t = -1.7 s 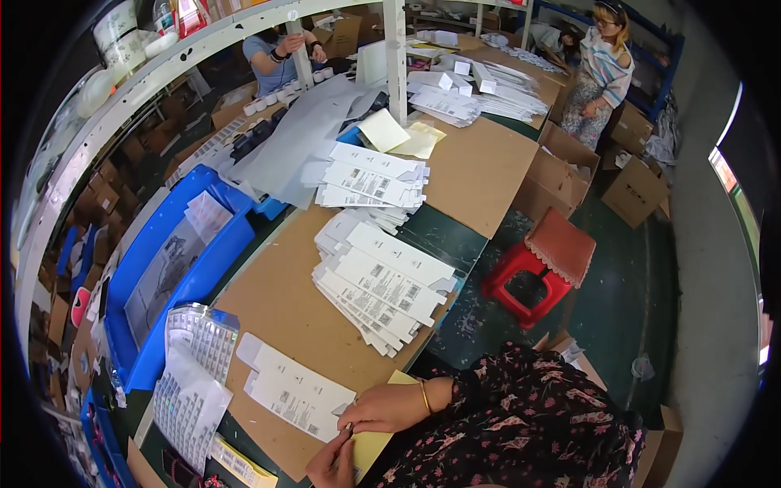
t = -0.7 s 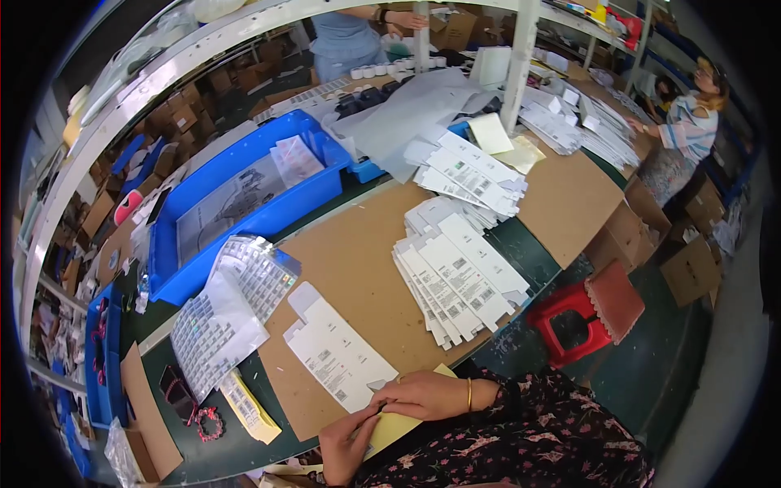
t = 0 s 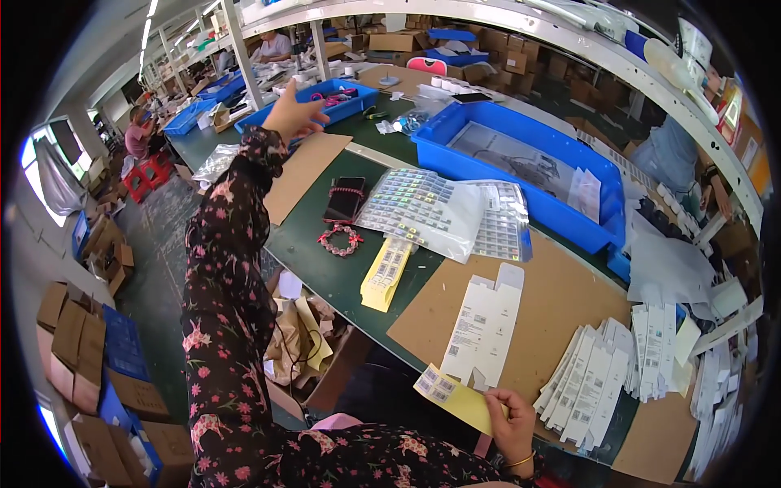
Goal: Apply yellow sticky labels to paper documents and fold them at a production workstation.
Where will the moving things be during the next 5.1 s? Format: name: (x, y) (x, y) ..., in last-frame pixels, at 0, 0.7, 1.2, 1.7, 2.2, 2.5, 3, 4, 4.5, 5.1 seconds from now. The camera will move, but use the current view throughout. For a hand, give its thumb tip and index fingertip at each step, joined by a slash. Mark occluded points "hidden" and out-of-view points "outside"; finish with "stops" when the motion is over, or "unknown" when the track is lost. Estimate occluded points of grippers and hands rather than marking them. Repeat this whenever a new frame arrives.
yellow label backing strip: (461, 401) (463, 408) (451, 407) (448, 404) (442, 404) (446, 403) (447, 401) (450, 406) (442, 411) (453, 405)
left hand: (324, 101)/(295, 85) (460, 399)/(462, 387) (446, 382)/(444, 383) (446, 381)/(443, 383) (441, 382)/(436, 383) (439, 377)/(432, 379) (441, 375)/(434, 377) (444, 384)/(440, 381) (439, 397)/(437, 394) (447, 389)/(445, 386)
right hand: (488, 399)/(488, 396) (474, 398)/(473, 392) (473, 396)/(469, 394) (467, 396)/(465, 397) (461, 394)/(462, 400) (470, 392)/(469, 398) (471, 389)/(469, 393) (472, 397)/(472, 398) (463, 404)/(466, 404) (474, 398)/(478, 397)

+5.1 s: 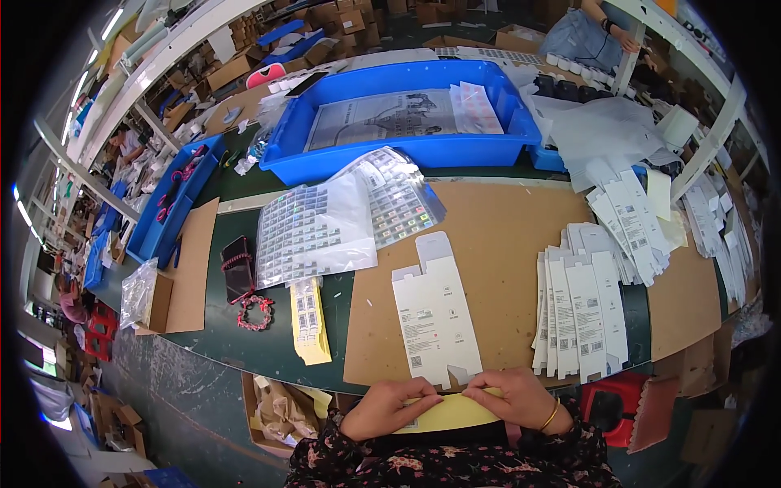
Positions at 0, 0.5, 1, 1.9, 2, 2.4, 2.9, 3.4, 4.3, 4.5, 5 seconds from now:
yellow label backing strip: (451, 412) (449, 417) (449, 418) (443, 409) (446, 398) (494, 370) (522, 369) (536, 382) (517, 389) (515, 389) (504, 387)
left hand: (437, 402)/(433, 398) (434, 408)/(431, 403) (434, 407)/(431, 404) (420, 391)/(422, 374) (391, 361)/(392, 326) (330, 185)/(299, 139) (361, 96)/(321, 58) (380, 75)/(351, 36) (378, 151)/(370, 142) (380, 182)/(368, 173) (372, 210)/(365, 192)
right hand: (468, 395)/(472, 390) (467, 400)/(470, 396) (467, 401)/(469, 396) (468, 397)/(466, 392) (478, 388)/(475, 383) (519, 366)/(515, 361) (551, 365)/(547, 361) (557, 374)/(552, 368) (536, 382)/(531, 375) (529, 382)/(524, 376) (522, 378)/(519, 372)

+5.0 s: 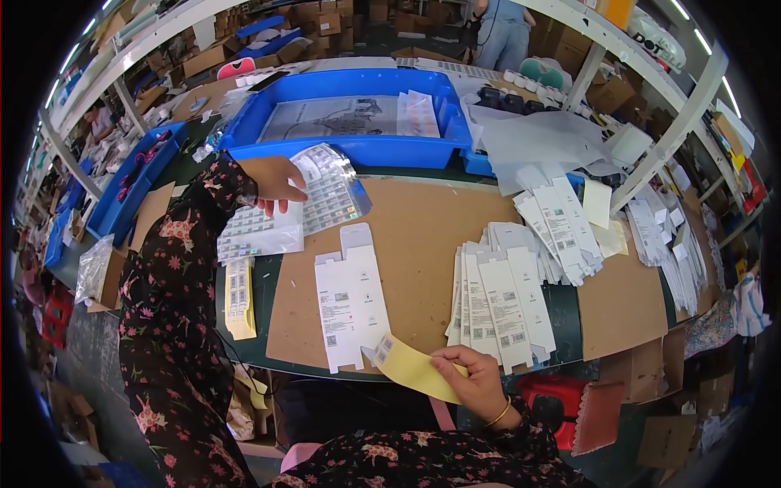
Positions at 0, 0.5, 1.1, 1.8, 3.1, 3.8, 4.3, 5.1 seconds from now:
yellow label backing strip: (416, 371) (429, 363) (433, 365) (408, 369) hidden (428, 361) (429, 360) (422, 359)
left hand: (301, 198)/(299, 183) (298, 77)/(286, 39) (302, 93)/(296, 76) (381, 321)/(387, 294) (291, 75)/(286, 42) (288, 73)/(291, 40) (292, 67)/(291, 35) (287, 87)/(288, 64)
right hand: (434, 363)/(432, 358) (451, 359)/(448, 354) (451, 358)/(448, 353) (423, 360)/(421, 355) unknown

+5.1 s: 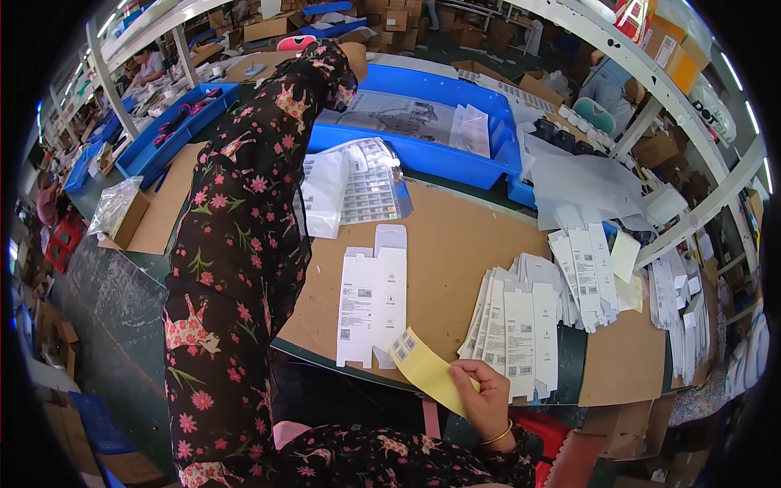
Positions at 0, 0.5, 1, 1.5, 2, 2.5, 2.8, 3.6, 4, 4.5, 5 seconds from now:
yellow label backing strip: (431, 371) (426, 371) (434, 368) (428, 352) (421, 351) (422, 349) (420, 346) (417, 350) (416, 350) (419, 347) (424, 350)
left hand: (356, 73)/(360, 51) (353, 67)/(362, 35) (352, 39)/(360, 21) (360, 91)/(374, 85) (366, 61)/(379, 37) (370, 67)/(377, 39) (373, 65)/(379, 37) (366, 51)/(385, 22) (368, 52)/(382, 26) (379, 102)/(379, 91) (393, 228)/(404, 212)
right hand: (452, 371)/(451, 366) (446, 370)/(446, 366) (455, 366)/(453, 363) (451, 354)/(450, 352) (445, 354)/(443, 350) (445, 354)/(443, 350) (444, 354)/(442, 351) (440, 358)/(438, 353) (438, 358)/(436, 353) (442, 355)/(440, 350) (446, 353)/(444, 351)

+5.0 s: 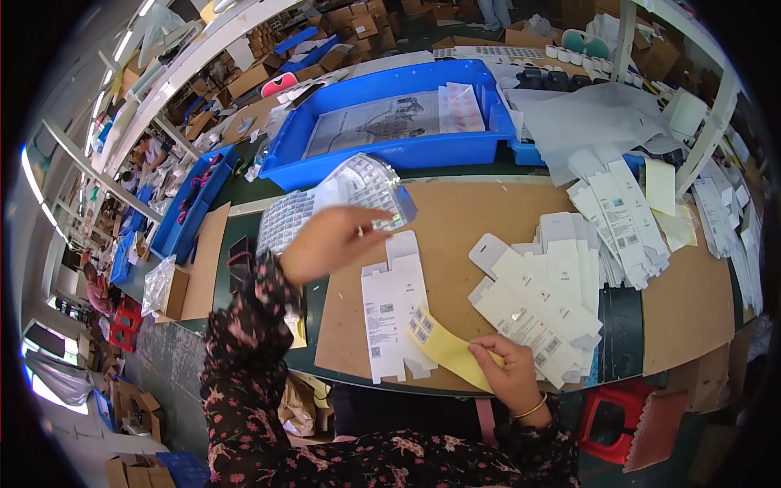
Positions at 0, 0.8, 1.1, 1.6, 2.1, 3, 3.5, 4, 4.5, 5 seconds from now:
yellow label backing strip: (450, 351) (400, 390) (396, 395) (393, 393) (394, 393) (399, 390) (396, 393) (398, 398) (389, 360) (401, 345)
left hand: (383, 239)/(391, 219) (372, 373)/(378, 360) (380, 378)/(382, 368) (382, 376)/(382, 374) (385, 378)/(384, 376) (389, 374)/(390, 371) (386, 376)/(387, 375) (386, 382)/(388, 380) (382, 342)/(389, 346) (382, 342)/(384, 321)
right hand: (474, 350)/(473, 348) (402, 382)/(402, 376) (401, 386)/(402, 379) (409, 385)/(413, 376) (409, 390)/(413, 377) (413, 387)/(420, 374) (410, 386)/(415, 376) (415, 385)/(418, 380) (403, 374)/(400, 361) (384, 379)/(383, 368)

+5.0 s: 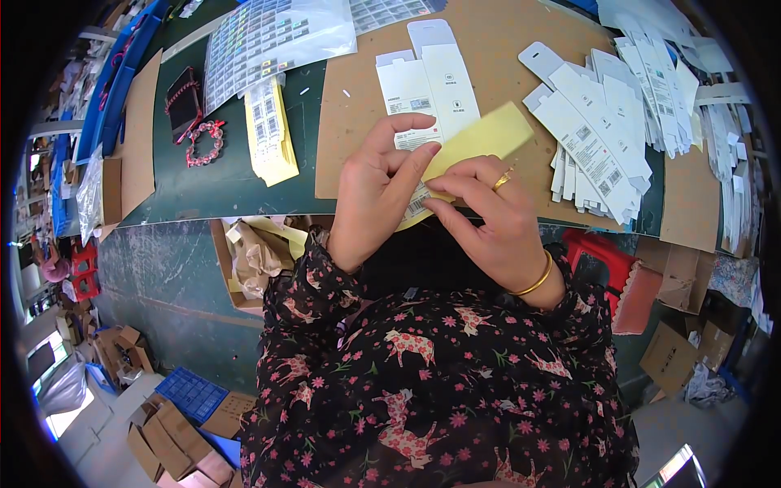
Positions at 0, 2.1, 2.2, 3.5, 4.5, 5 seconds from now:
yellow label backing strip: (461, 152) (461, 211) (461, 211) hidden (467, 215) (468, 213)
small white barcode label: (420, 195) (440, 163) stops
left hand: (429, 150)/(427, 122) (427, 212)/(427, 198) (427, 213)/(428, 198) unknown
right hand: (435, 204)/(440, 186) (455, 158)/(458, 150) (455, 161)/(458, 152) (455, 167)/(458, 159) unknown

